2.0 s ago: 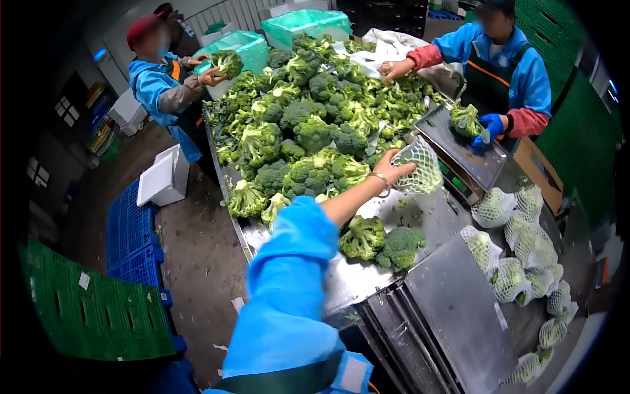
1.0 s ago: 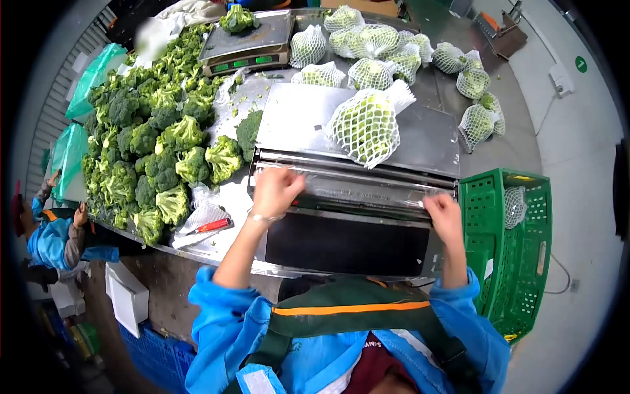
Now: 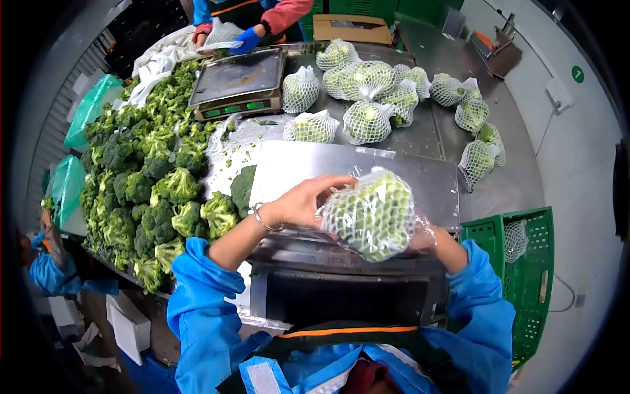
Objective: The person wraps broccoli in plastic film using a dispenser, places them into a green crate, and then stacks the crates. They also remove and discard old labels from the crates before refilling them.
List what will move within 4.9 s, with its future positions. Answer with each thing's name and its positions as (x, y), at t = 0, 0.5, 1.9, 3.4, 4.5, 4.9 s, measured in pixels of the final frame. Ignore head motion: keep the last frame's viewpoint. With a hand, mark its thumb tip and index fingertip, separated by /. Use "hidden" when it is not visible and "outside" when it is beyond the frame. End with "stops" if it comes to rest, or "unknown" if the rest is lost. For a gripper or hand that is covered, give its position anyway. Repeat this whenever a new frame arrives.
broccoli in white foam net: (369, 214) (358, 322) (531, 299) (522, 232) stops
broccoli in white foam net: (368, 121) (368, 121) (368, 121) (384, 159) (360, 189) (360, 189)
clear plastic wrapping film: (372, 231) (354, 249) (354, 249) (354, 249) (357, 239) (360, 262)
left hand: (336, 233)/(354, 181) (305, 345)/(319, 337) (467, 252)/(481, 233) (365, 185)/(402, 163) (295, 246)/(301, 239) (266, 261)/(271, 262)
right hand: (383, 245)/(372, 215) (391, 348)/(380, 336) (541, 299)/(534, 283) (516, 242)/(528, 222) (421, 254)/(415, 249) (449, 288)/(446, 288)

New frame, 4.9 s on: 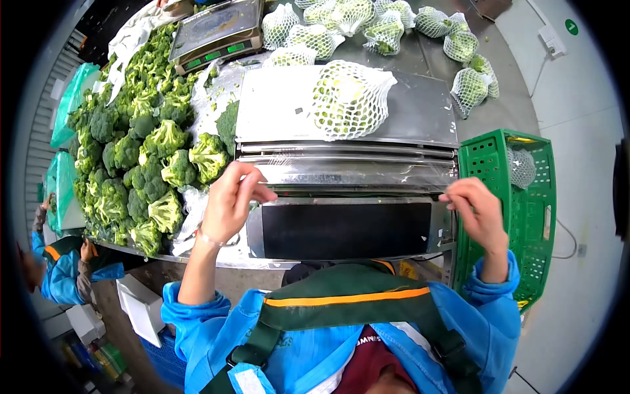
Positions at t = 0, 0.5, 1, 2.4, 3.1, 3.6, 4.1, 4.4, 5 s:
broccoli in white foam net: (350, 99) (350, 99) (369, 157) (355, 279) (551, 215) (498, 162) (509, 162) stops
broccoli in white foam net: outside outside outside outside outside (378, 64) (376, 24) (365, 101) (339, 93)
clear plastic wrapping film: (356, 179) (348, 111) (367, 177) (346, 171) stops
left hand: (251, 170)/(258, 172) (284, 90)/(306, 57) (327, 188)/(338, 115) (329, 271)/(335, 269) (459, 91)/(470, 72) (391, 68)/(393, 37) (372, 50)/(374, 25) (336, 125)/(342, 105) (264, 184)/(263, 194)
right hand: (457, 193)/(454, 192) (400, 106)/(392, 65) (396, 142)/(372, 152) (371, 265)/(370, 263) (562, 224)/(551, 206) (501, 161)/(509, 150) (532, 168)/(535, 158) (416, 141)/(416, 108) (438, 194)/(441, 198)

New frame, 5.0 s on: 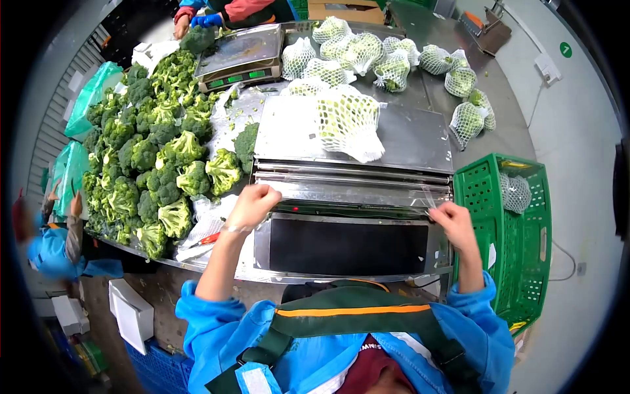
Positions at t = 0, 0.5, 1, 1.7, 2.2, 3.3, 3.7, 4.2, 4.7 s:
broccoli in white foam net: (348, 122) (348, 122) (374, 163) (356, 255) (355, 298) (518, 223) stops
broccoli in white foam net: (305, 89) (305, 89) (305, 89) (305, 89) hidden (306, 97) (312, 57) (368, 132) (362, 131)
clear plastic wrapping film: (354, 195) (347, 126) (372, 183) (356, 193) (356, 193) (356, 193) (356, 193) (356, 193) (358, 214)
left hand: (279, 193)/(277, 203) (278, 105)/(295, 88) (343, 200)/(346, 125) (296, 247)/(301, 253) (339, 293)/(342, 290) (304, 91)/(299, 83) (315, 51)/(315, 40) (349, 139)/(324, 121) (270, 215)/(268, 232)
right hand: (432, 212)/(435, 216) (411, 103)/(400, 81) (398, 149)/(383, 145) (419, 259)/(410, 266) (375, 291)/(368, 290) (518, 229)/(518, 227) (539, 212)/(539, 211) (427, 169)/(435, 158) (453, 230)/(456, 236)

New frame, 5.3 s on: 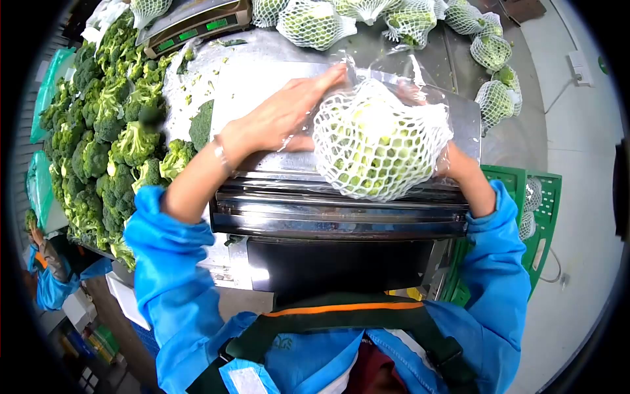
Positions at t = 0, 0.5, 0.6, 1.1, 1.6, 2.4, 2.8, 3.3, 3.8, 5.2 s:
broccoli in white foam net: (378, 140) (382, 279) (370, 302) (352, 286) (352, 305) (503, 214) (506, 217) (509, 221) (514, 227) (514, 227)
broccoli in white foam net: (151, 9) (151, 9) (151, 9) (151, 9) (151, 9) (151, 9) (209, 52) (213, 12) (373, 142) (355, 131)
clear plastic wrapping film: (374, 133) (366, 261) (366, 255) (351, 221) (351, 221) hidden hidden hidden (362, 197) (354, 128)
left hand: (321, 140)/(346, 69) (332, 325)/(348, 274) (323, 336)/(331, 297) (263, 288)/(270, 299) (333, 302)/(338, 298) (192, 57)/(184, 38) (205, 48)/(166, 65) (218, 83)/(193, 37) (255, 224)/(266, 209) (301, 140)/(323, 63)
right hand: (405, 151)/(404, 99) (401, 308)/(392, 276) (392, 329)/(386, 298) (431, 296)/(420, 302) (368, 309)/(362, 298) (494, 222)/(497, 222) (507, 235)/(515, 231) (506, 204)/(518, 184) (461, 222)/(458, 210) (380, 148)/(375, 95)

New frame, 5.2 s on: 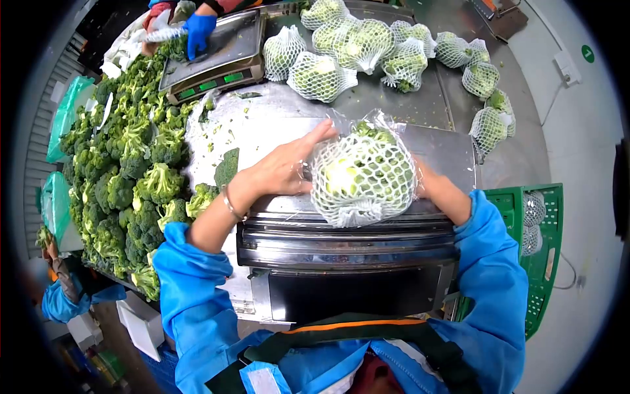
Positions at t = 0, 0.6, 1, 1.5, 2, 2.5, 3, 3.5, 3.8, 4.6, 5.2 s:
broccoli in white foam net: (361, 175) (372, 325) (368, 312) (357, 333) (464, 335) (508, 259) hidden hidden hidden hidden hidden
broccoli in white foam net: (183, 40) (183, 40) (183, 40) (183, 40) (183, 40) (183, 40) (275, 103) (349, 140) (405, 181) stops
clear plastic wrapping film: (361, 172) (370, 283) (362, 244) (362, 244) (362, 244) (362, 244) (362, 244) (362, 244) (362, 244) (380, 235) (377, 232)
left hand: (316, 186)/(331, 122) (333, 365)/(343, 324) (298, 315)/(306, 320) (336, 334)/(337, 330) (479, 346)/(486, 320) (348, 97)/(345, 75) (297, 98)/(279, 76) (367, 101)/(320, 74) (367, 207)/(323, 158) (331, 248)/(336, 236) (326, 246)/(327, 241)
right hand: (383, 188)/(376, 142) (398, 350)/(393, 323) (433, 317)/(421, 325) (376, 339)/(373, 328) (497, 340)/(488, 316) (520, 256)/(522, 251) (501, 240)/(505, 232) (529, 238)/(538, 213) (465, 238)/(480, 202) (447, 245)/(447, 237) (447, 246)/(443, 240)

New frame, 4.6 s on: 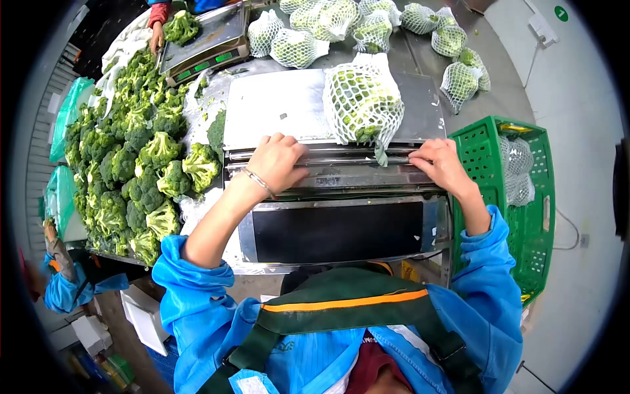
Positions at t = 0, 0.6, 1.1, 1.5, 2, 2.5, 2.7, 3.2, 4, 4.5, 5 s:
broccoli in white foam net: (362, 102) (362, 102) (362, 102) (362, 102) (362, 102) (364, 134) (385, 232) (360, 239) (406, 278) (517, 222) (521, 206)
broccoli in white foam net: (181, 28) (181, 28) (181, 28) (181, 28) (181, 28) (181, 28) (181, 28) (181, 28) (181, 28) (181, 28) (261, 68)
clear plastic wrapping film: (354, 167) (353, 167) (352, 164) (362, 183) (355, 98) (365, 157) (336, 174) (336, 174) hidden hidden hidden
left hand: (301, 162)/(304, 151) (298, 164)/(299, 160) (301, 160)/(301, 159) (289, 202)/(292, 198) (291, 67)/(323, 40) (323, 159)/(328, 88) (330, 271)/(334, 202) (285, 232)/(297, 236) (386, 253)/(390, 244) (334, 56)/(334, 35) (263, 75)/(255, 51)
right hand: (415, 163)/(414, 156) (417, 166)/(412, 160) (411, 166)/(411, 162) (440, 201)/(442, 194) (415, 91)/(411, 57) (403, 158)/(396, 118) (429, 229)/(410, 215) (422, 243)/(413, 247) (422, 263)/(406, 255) (523, 234)/(514, 230) (494, 216)/(502, 203)

